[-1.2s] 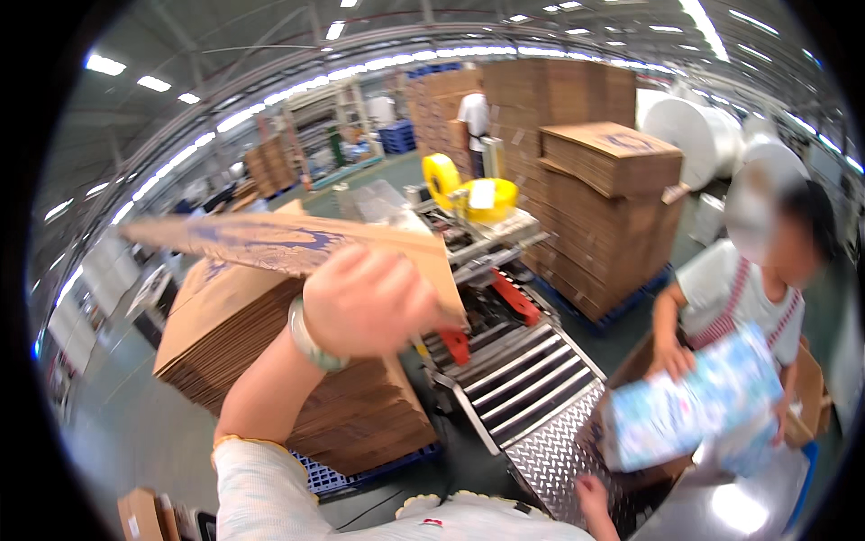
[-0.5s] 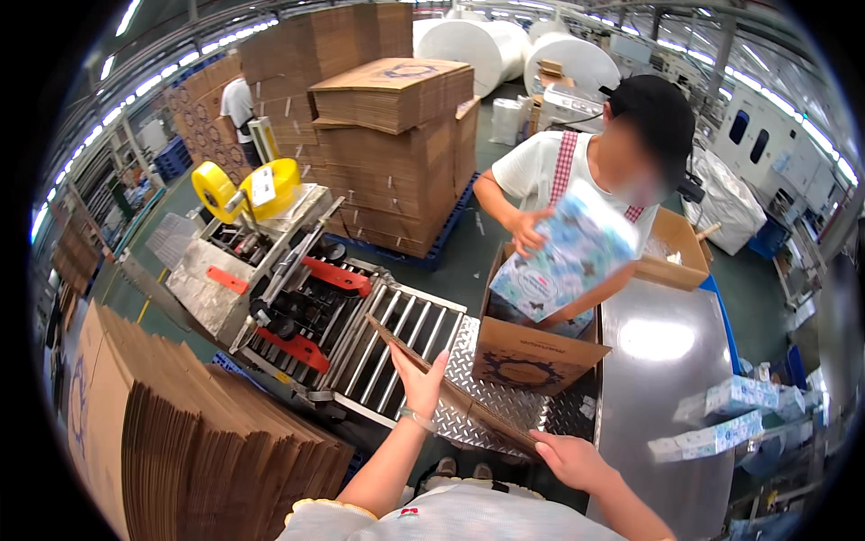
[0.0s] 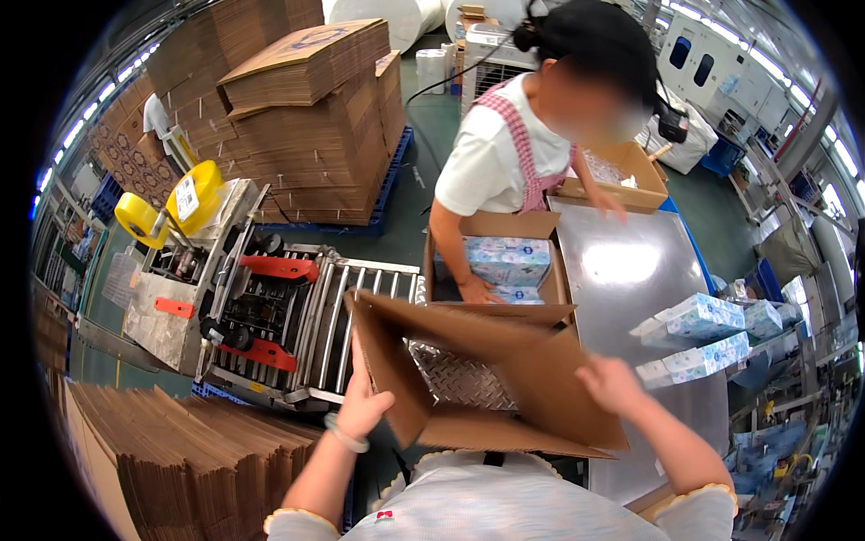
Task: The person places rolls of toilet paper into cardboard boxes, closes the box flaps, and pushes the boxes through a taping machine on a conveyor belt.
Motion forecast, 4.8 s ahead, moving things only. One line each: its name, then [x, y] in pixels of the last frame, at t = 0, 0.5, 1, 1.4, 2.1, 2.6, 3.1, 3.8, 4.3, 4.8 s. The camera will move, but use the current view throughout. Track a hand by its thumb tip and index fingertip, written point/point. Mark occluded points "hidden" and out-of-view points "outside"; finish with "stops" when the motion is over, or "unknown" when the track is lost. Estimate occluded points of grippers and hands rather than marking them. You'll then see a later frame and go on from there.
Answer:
brown cardboard box: [480, 376] [528, 379] [527, 375] [413, 389] [523, 377] [484, 383] [562, 370] [571, 366] stops
blue floral toilet paper pack: hidden hidden hidden hidden [764, 297] [764, 297] [721, 306] [711, 346] [722, 302] hidden
blue floral toilet paper pack: [700, 361] [700, 361] [700, 361] [700, 361] [700, 361] [700, 361] [700, 361] [702, 380] [667, 401] [537, 349]
left hand: [391, 398]/[360, 332] [498, 426]/[493, 389] [499, 396]/[485, 363] [298, 367]/[322, 373] [463, 388]/[446, 360] [404, 358]/[389, 342] [530, 379]/[538, 373] [641, 380]/[656, 342] [635, 336]/[627, 293] [486, 436]/[502, 409]
right hand: [580, 373]/[591, 372] [560, 391]/[552, 371] [557, 353]/[551, 338] [499, 378]/[508, 378] [552, 382]/[559, 352] [647, 361]/[652, 352] [703, 307]/[711, 286] [703, 361]/[712, 361] [661, 394]/[696, 367] [602, 378]/[638, 320]

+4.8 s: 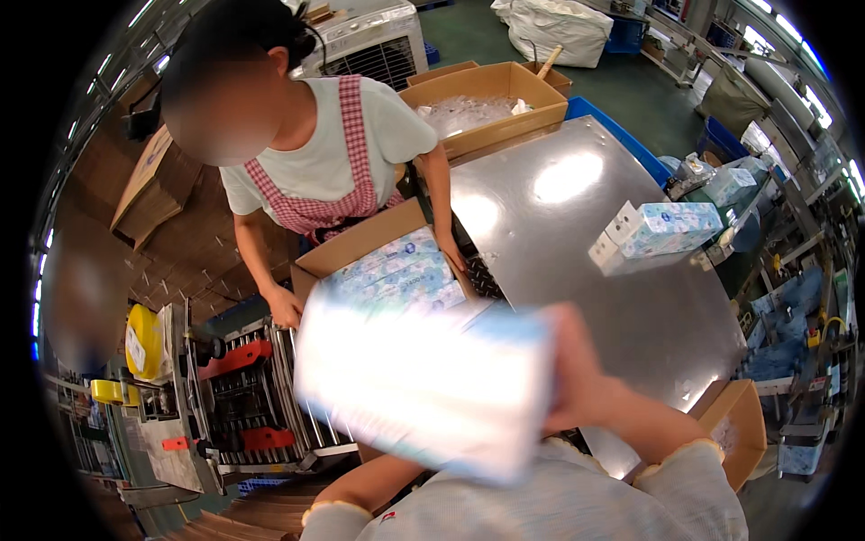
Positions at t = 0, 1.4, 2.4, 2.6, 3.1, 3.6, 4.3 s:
blue floral toilet paper pack: [426, 385] [487, 380] [487, 380] hidden hidden hidden hidden
blue floral toilet paper pack: [666, 230] [551, 270] [483, 411] [482, 413] [482, 418] stops
blue floral toilet paper pack: [730, 185] [730, 185] [577, 246] [403, 418] [466, 355] [451, 368] [457, 359]
left hand: [471, 440]/[476, 408] [565, 290]/[586, 244] [484, 434]/[478, 394] [493, 438]/[488, 402] [477, 428]/[475, 403] [474, 393]/[483, 359] [431, 408]/[433, 376]
right hand: [515, 393]/[513, 334] [642, 216]/[662, 188] [600, 305]/[637, 257] [496, 407]/[470, 372] [451, 381]/[440, 372] [691, 472]/[699, 485] [695, 477]/[689, 479]

